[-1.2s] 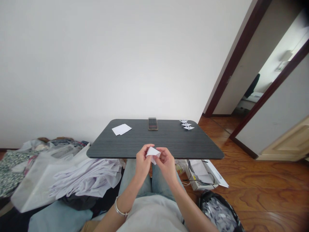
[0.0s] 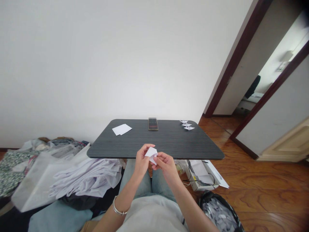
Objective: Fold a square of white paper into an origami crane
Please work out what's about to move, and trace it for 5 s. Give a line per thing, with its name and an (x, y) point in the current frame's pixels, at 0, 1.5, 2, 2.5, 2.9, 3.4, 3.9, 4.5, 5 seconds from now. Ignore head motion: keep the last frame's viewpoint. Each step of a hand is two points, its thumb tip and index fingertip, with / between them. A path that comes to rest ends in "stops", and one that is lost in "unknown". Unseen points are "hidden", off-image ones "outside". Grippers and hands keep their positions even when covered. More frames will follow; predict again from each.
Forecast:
right hand: (154, 157)/(153, 157) (156, 157)/(155, 158) (157, 158)/(156, 159) (161, 159)/(159, 159) (161, 160)/(159, 160) (160, 160)/(159, 160) (158, 159)/(157, 160) stops

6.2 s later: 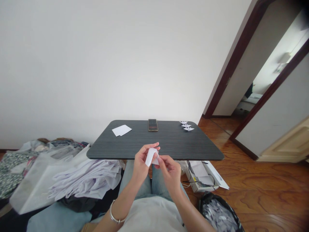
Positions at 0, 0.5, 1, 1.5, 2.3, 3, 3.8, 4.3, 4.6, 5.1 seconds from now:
partly folded white origami paper: (152, 156) (155, 160) (155, 162) (154, 162) (158, 154) stops
left hand: (157, 154)/(157, 146) (157, 158)/(162, 147) (157, 161)/(164, 148) (156, 161)/(164, 148) (161, 160)/(160, 146) (160, 159)/(163, 150) (159, 158)/(163, 150) (160, 158)/(163, 150) (161, 158)/(163, 151) (163, 159)/(164, 153)
right hand: (159, 159)/(155, 158) (162, 156)/(159, 155) (161, 158)/(161, 161) (162, 158)/(158, 157) (164, 153)/(163, 156) (164, 151)/(165, 155) (166, 150)/(165, 153) (162, 153)/(161, 151) (164, 152)/(162, 151) (166, 152)/(163, 152)

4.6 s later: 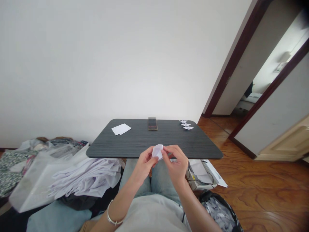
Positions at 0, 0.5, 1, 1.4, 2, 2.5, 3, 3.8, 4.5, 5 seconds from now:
left hand: (161, 157)/(163, 150) (163, 157)/(164, 152) (164, 158)/(165, 151) (164, 158)/(165, 151) (158, 153)/(158, 145) (157, 152)/(159, 146) (154, 152)/(158, 150) (157, 159)/(162, 156) (155, 154)/(155, 148) (155, 151)/(157, 146)
right hand: (164, 151)/(162, 150) (165, 150)/(162, 151) (166, 150)/(164, 152) (168, 148)/(166, 154) (161, 153)/(160, 156) (161, 153)/(160, 155) (162, 152)/(158, 151) (166, 156)/(162, 152) (162, 153)/(158, 150) (161, 154)/(157, 150)

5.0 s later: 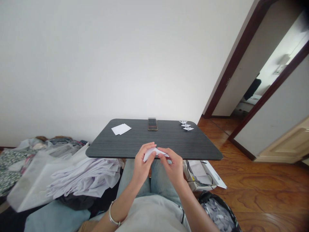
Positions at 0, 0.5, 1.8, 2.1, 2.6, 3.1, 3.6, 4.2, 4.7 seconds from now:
partly folded white origami paper: (155, 152) (154, 152) (155, 155) (155, 153) (155, 158) (156, 161) (157, 163) (156, 159) (156, 159)
left hand: (154, 152)/(157, 147) (153, 151)/(155, 147) (157, 154)/(159, 150) (155, 153)/(157, 149) (159, 157)/(160, 153) (161, 159)/(163, 155) (161, 159)/(163, 157) (159, 155)/(159, 154) (159, 157)/(160, 155)
right hand: (161, 155)/(157, 151) (161, 155)/(157, 151) (165, 153)/(165, 155) (163, 154)/(161, 153) (162, 154)/(160, 154) (162, 155)/(159, 155) (163, 156)/(161, 158) (163, 153)/(160, 155) (164, 152)/(161, 154)

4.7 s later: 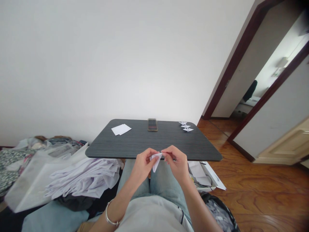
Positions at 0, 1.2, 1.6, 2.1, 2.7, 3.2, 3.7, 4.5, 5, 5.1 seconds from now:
partly folded white origami paper: (156, 160) (157, 159) (156, 157) (154, 152) (157, 153) (158, 155) (157, 155) (157, 154) stops
left hand: (159, 157)/(160, 156) (159, 156)/(160, 154) (156, 153)/(158, 150) (153, 150)/(152, 150) (153, 153)/(155, 152) (155, 154)/(159, 152) (155, 152)/(153, 147) (158, 155)/(154, 148) (160, 161)/(156, 149) (160, 161)/(156, 149)
right hand: (164, 153)/(161, 154) (164, 152)/(163, 154) (160, 153)/(159, 152) (153, 158)/(153, 163) (156, 157)/(154, 161) (161, 150)/(160, 156) (162, 151)/(161, 157) (161, 151)/(163, 158) (163, 150)/(163, 156) (163, 150)/(163, 155)

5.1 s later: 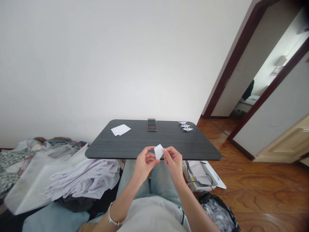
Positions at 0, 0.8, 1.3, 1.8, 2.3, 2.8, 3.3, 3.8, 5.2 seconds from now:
left hand: (160, 161)/(156, 149) (154, 154)/(155, 155) stops
right hand: (163, 149)/(164, 155) (165, 149)/(161, 148) (163, 152)/(164, 146) (161, 155)/(159, 150) (161, 155)/(160, 149) (160, 155)/(160, 149) (161, 153)/(160, 150) (159, 155)/(159, 153) (160, 153)/(162, 156)

